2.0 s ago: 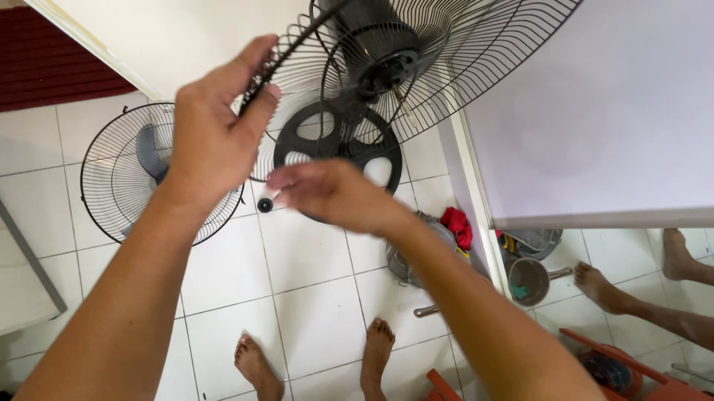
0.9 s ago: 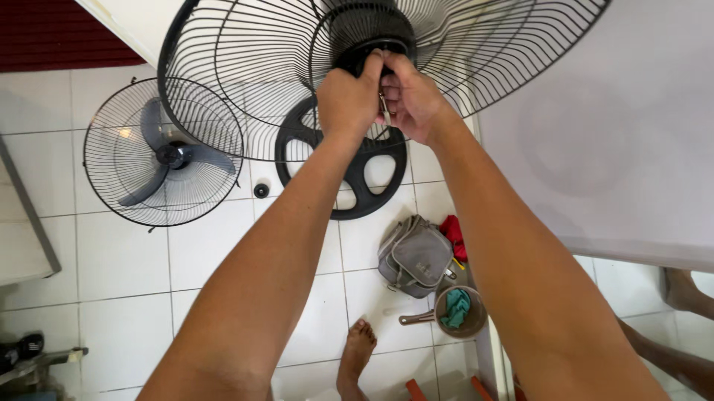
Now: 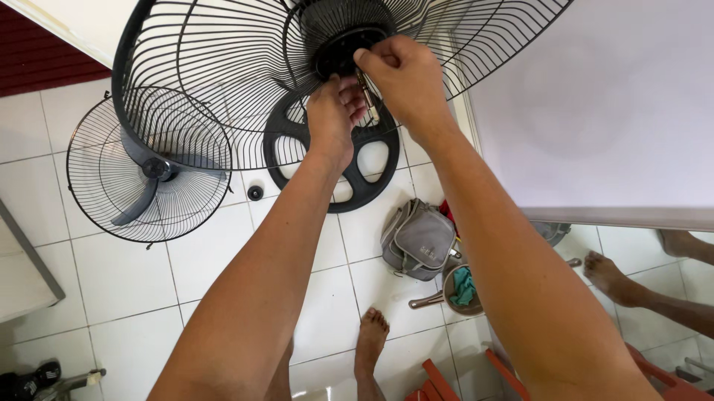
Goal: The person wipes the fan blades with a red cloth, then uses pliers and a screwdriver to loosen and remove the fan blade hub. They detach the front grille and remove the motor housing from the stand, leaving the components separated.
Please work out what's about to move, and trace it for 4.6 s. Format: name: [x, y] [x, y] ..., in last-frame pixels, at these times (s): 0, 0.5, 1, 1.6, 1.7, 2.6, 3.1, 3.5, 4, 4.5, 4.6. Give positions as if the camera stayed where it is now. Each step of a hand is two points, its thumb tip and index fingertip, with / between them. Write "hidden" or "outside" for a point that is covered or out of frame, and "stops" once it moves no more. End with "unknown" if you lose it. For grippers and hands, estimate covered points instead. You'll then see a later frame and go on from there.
left hand: [333, 71]/[360, 78] [342, 61]/[359, 92] [341, 56]/[350, 98] [338, 59]/[350, 103] [332, 65]/[348, 102] [337, 62]/[345, 100] [335, 64]/[348, 98] [338, 57]/[344, 101] [338, 54]/[346, 99] stops
right hand: [363, 52]/[371, 68] [377, 49]/[372, 66] [376, 43]/[363, 66] [382, 39]/[366, 62] [388, 34]/[371, 55] [391, 30]/[371, 60] [391, 32]/[372, 59] [401, 33]/[378, 57] [400, 30]/[377, 55] stops

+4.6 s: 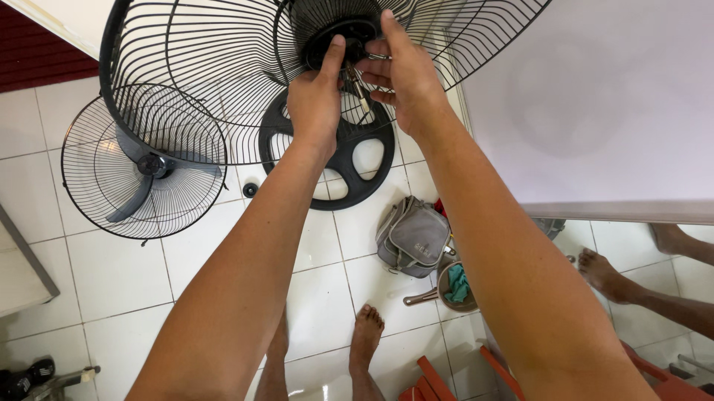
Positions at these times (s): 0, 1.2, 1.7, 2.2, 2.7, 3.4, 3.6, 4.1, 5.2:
left hand: [334, 45]/[342, 91] [330, 51]/[345, 79] [323, 52]/[343, 77] [318, 56]/[338, 76] [338, 36]/[341, 79] [323, 53]/[339, 78] [333, 47]/[346, 81] [334, 46]/[343, 82] [339, 44]/[350, 75]
right hand: [390, 17]/[366, 47] [388, 26]/[367, 52] [387, 22]/[362, 49] [386, 21]/[360, 49] [386, 22]/[362, 51] [405, 16]/[379, 42] [395, 21]/[370, 49] [384, 26]/[361, 53] [375, 38]/[363, 59]

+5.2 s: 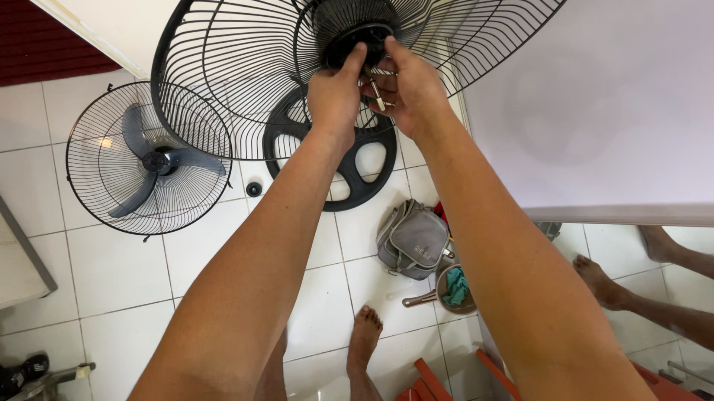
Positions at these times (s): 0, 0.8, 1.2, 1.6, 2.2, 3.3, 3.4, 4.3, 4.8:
black plastic ring nut: [371, 57] [368, 85] [374, 85] [362, 89] [307, 143] [83, 154] [99, 147] [105, 131] [105, 131]
left hand: [354, 45]/[363, 77] [355, 87]/[369, 103] [361, 80]/[362, 97] [355, 85]/[369, 103] [308, 141]/[308, 141] [50, 195]/[28, 176] [60, 187]/[51, 177] [95, 168]/[83, 157] [67, 163]/[51, 117]
right hand: [390, 41]/[376, 62] [385, 67]/[379, 80] [383, 68]/[372, 78] [383, 76]/[378, 75] [360, 103]/[368, 87] [82, 154]/[93, 156] [97, 145]/[109, 146] [159, 156]/[163, 159] [367, 192]/[364, 194]

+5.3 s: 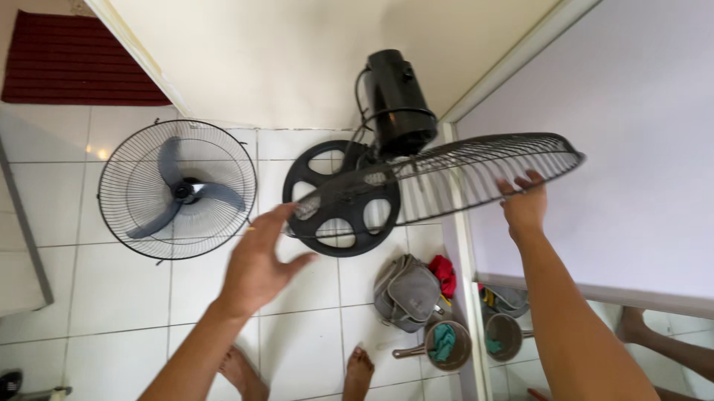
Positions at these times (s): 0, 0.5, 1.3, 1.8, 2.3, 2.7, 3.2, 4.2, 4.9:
black wire rear fan grille: [430, 178] [430, 150] [444, 150] [437, 185] [292, 249] [172, 253] [136, 236] [157, 168] [168, 155]
left hand: [319, 257]/[294, 202] [286, 209]/[277, 192] [286, 196]/[279, 205] [277, 225]/[267, 240] [140, 266]/[132, 278] [16, 284]/[8, 289] outside [56, 202]/[47, 194] [81, 185]/[75, 181]
right hand: [498, 184]/[525, 173] [513, 138]/[513, 148] [556, 148]/[553, 155] [553, 190]/[551, 195] [425, 237]/[434, 241] [313, 220]/[330, 226] [266, 183]/[279, 189] [243, 125]/[259, 119] [239, 120]/[258, 114]

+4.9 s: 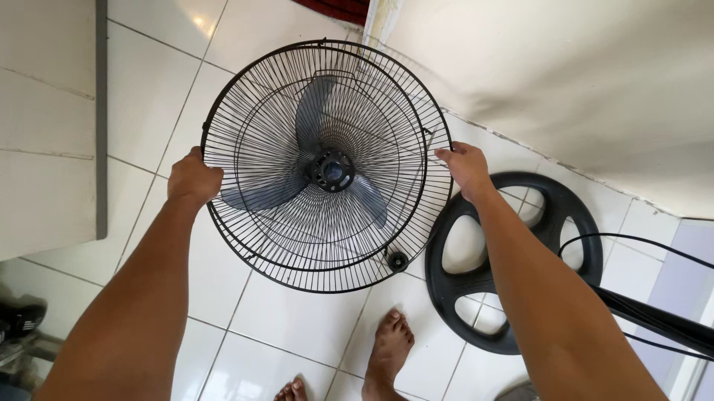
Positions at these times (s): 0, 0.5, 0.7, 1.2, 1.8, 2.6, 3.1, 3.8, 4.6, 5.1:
black wire rear fan grille: [330, 169] [332, 171] [331, 172] [352, 207] stops
black power cord: outside outside outside outside outside outside outside hidden [708, 210] [496, 199]
left hand: [214, 176]/[204, 163] [224, 178]/[202, 154] [229, 186]/[202, 156] [403, 256]/[400, 191] outside outside unknown
right hand: [437, 152]/[453, 146] [435, 153]/[451, 138] [433, 166]/[455, 145] [455, 286]/[453, 262] outside outside outside unknown

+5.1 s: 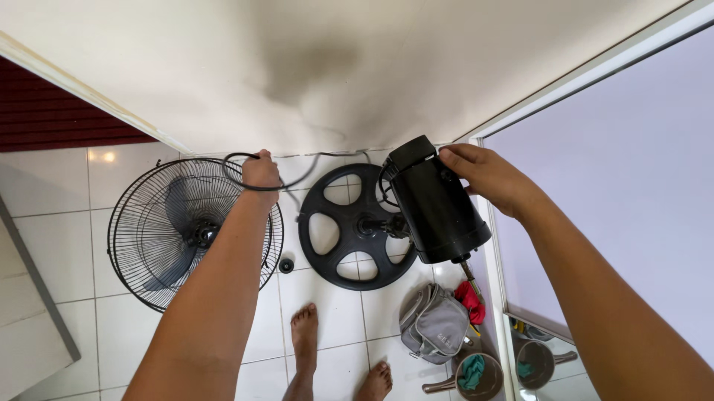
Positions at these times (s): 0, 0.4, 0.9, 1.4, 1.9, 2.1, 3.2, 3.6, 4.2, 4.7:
black power cord: [284, 186] [333, 135] [291, 187] [291, 187] [291, 187] [291, 187] [291, 187] [388, 153] [397, 161] [397, 161]
small black switch housing: [411, 153] [411, 153] [430, 160] [416, 171] [382, 150] [367, 147] [348, 179] [359, 160] [348, 180] [384, 202]
left hand: [266, 148]/[272, 153] [296, 153]/[289, 144] [434, 157]/[407, 158] [426, 170]/[402, 167] [389, 136]/[389, 154] [365, 134]/[374, 149] [320, 161]/[356, 176] [342, 147]/[375, 166] [352, 165]/[360, 173] [407, 227]/[395, 210]
right hand: [442, 152]/[439, 151] [447, 145]/[441, 155] [455, 145]/[448, 151] [407, 224]/[449, 190] [391, 221]/[431, 194] [396, 223]/[432, 191] [399, 233]/[395, 199] [402, 148]/[401, 146] [429, 155]/[423, 136] [490, 258]/[477, 244]

